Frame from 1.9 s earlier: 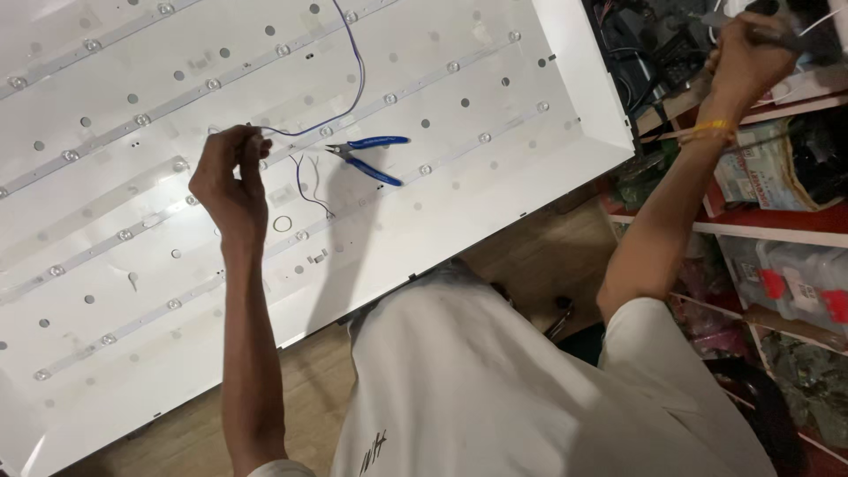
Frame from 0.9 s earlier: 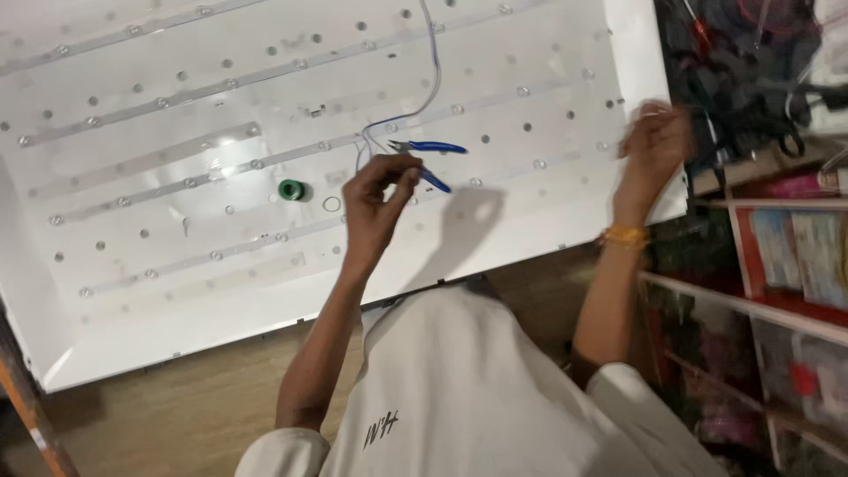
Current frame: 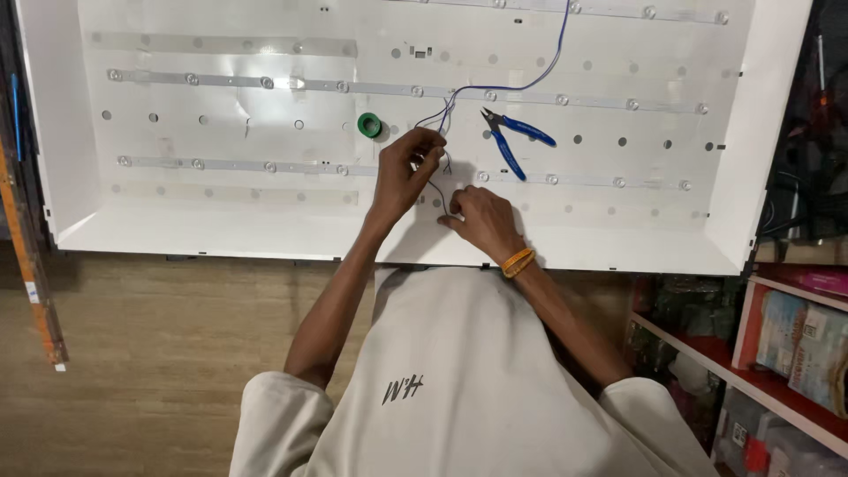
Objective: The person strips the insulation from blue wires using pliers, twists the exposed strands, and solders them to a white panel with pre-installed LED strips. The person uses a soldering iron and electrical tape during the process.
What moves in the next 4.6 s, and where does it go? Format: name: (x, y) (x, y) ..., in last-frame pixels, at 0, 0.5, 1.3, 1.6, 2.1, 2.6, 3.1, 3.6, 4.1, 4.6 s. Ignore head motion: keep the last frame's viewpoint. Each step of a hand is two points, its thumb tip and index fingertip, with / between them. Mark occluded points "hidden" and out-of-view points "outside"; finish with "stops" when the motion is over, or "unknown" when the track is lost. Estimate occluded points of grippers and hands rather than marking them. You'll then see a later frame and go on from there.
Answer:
long blue and white wire: (539, 80) (545, 75) (572, 87) stops
left hand: (439, 150)/(440, 144) (476, 150)/(481, 131) (500, 138)/(500, 126) (495, 151)/(494, 140) (495, 171)/(491, 158) (502, 184)/(499, 175) (502, 180)/(503, 171) (494, 149)/(493, 148) (495, 148)/(484, 142) (488, 144)/(478, 150)
right hand: (445, 219)/(460, 215) (494, 137)/(497, 127) (510, 144)/(547, 125) (503, 156)/(533, 152) (503, 174)/(534, 159) (510, 178)/(543, 179) (513, 168)/(553, 175) (502, 150)/(517, 142) (497, 146)/(510, 143) (506, 139)/(517, 138)

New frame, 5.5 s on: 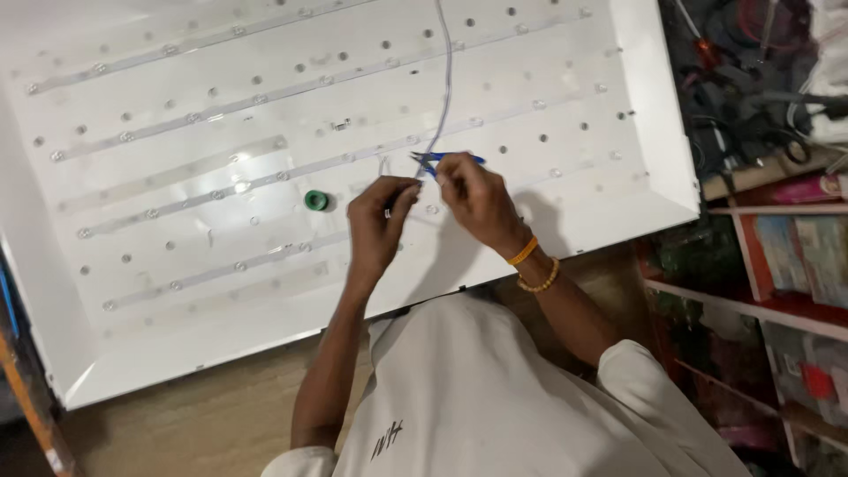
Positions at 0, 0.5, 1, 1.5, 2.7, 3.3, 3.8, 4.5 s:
long blue and white wire: (443, 117) (447, 120) (433, 117) (427, 110) (426, 117) (432, 108) (438, 120) (432, 137)
grey soldering iron: (787, 99) (813, 107) (684, 146) (424, 225) (419, 222) (406, 203) (515, 160) hidden
left hand: (410, 190)/(411, 184) (391, 190)/(392, 186) (368, 179)/(371, 173) (392, 173)/(402, 171) (396, 169)/(407, 168) (412, 182)/(414, 189) (391, 182)/(397, 182) (406, 182)/(411, 181)
right hand: (454, 175)/(456, 166) (815, 78)/(835, 93) unknown

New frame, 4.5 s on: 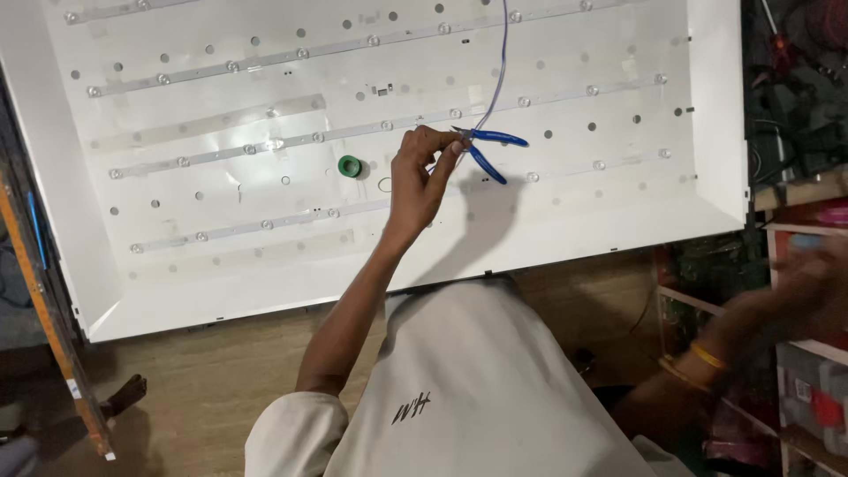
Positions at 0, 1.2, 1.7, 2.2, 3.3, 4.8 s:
long blue and white wire: (494, 97) (502, 102) (510, 90) (508, 88) (512, 107) (483, 99)
grey soldering iron: hidden (541, 210) (541, 188) (537, 183) outside hidden
left hand: (459, 142)/(463, 141) (490, 150)/(489, 146) (499, 171)/(500, 164) (499, 177)/(500, 171) (451, 128)/(456, 128) (404, 148)/(404, 140)
right hand: (692, 219)/(711, 212) (521, 195)/(528, 178) (515, 166)/(518, 155) (515, 166)/(522, 158) outside unknown

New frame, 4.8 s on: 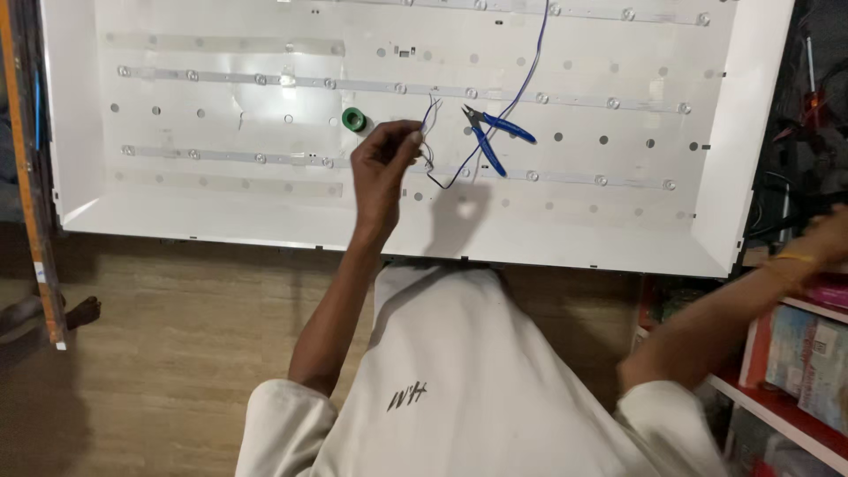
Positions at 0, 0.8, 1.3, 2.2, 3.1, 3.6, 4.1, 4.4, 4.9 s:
long blue and white wire: (511, 106) (539, 115) (552, 109) (545, 108) (561, 127) (561, 132) stops
short blue and white wire piece: (429, 127) (453, 139) (461, 152) (447, 146) (473, 165) (476, 174) stops
left hand: (419, 137)/(421, 129) (459, 119)/(447, 110) (464, 141)/(463, 142) (453, 159)/(446, 139) (465, 168)/(471, 175) (473, 172)/(477, 177) (474, 177)/(480, 178) stops

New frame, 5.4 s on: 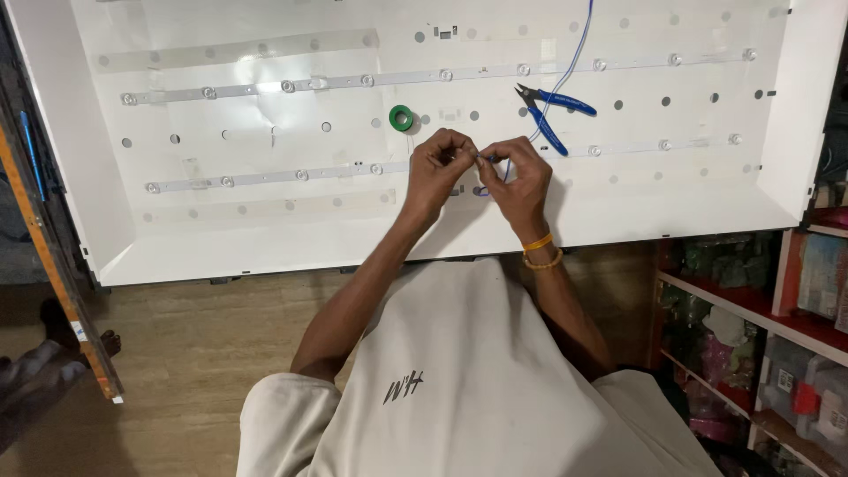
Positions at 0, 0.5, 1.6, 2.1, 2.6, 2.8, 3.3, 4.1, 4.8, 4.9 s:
left hand: (471, 152)/(470, 156) (464, 156)/(484, 136) (466, 157)/(486, 140) (474, 132)/(472, 142) (461, 147)/(473, 127) (466, 150)/(476, 133) (467, 134)/(463, 154) (486, 143)/(489, 137) (463, 148)/(455, 157) (463, 147)/(457, 160)
right hand: (481, 158)/(484, 151) (491, 153)/(492, 145) (492, 154)/(492, 146) (486, 138)/(488, 133) (487, 141)/(488, 135) (487, 144)/(486, 136) (484, 148)/(486, 142) (482, 151)/(503, 126) (489, 158)/(489, 150) (494, 155)/(494, 149)

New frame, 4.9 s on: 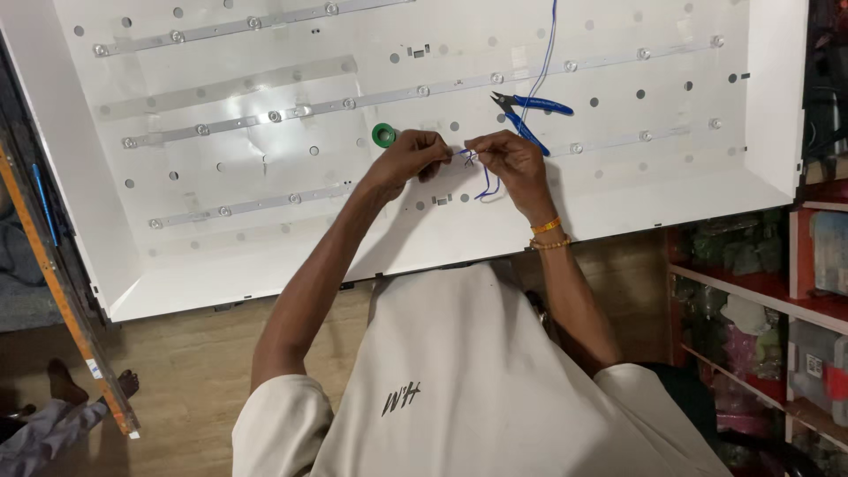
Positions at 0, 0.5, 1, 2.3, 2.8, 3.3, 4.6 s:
left hand: (449, 151)/(444, 164) (454, 154)/(454, 163) (467, 153)/(469, 157) (463, 154)/(464, 153) (453, 150)/(457, 139) (452, 155)/(467, 137) (466, 155)/(467, 144)

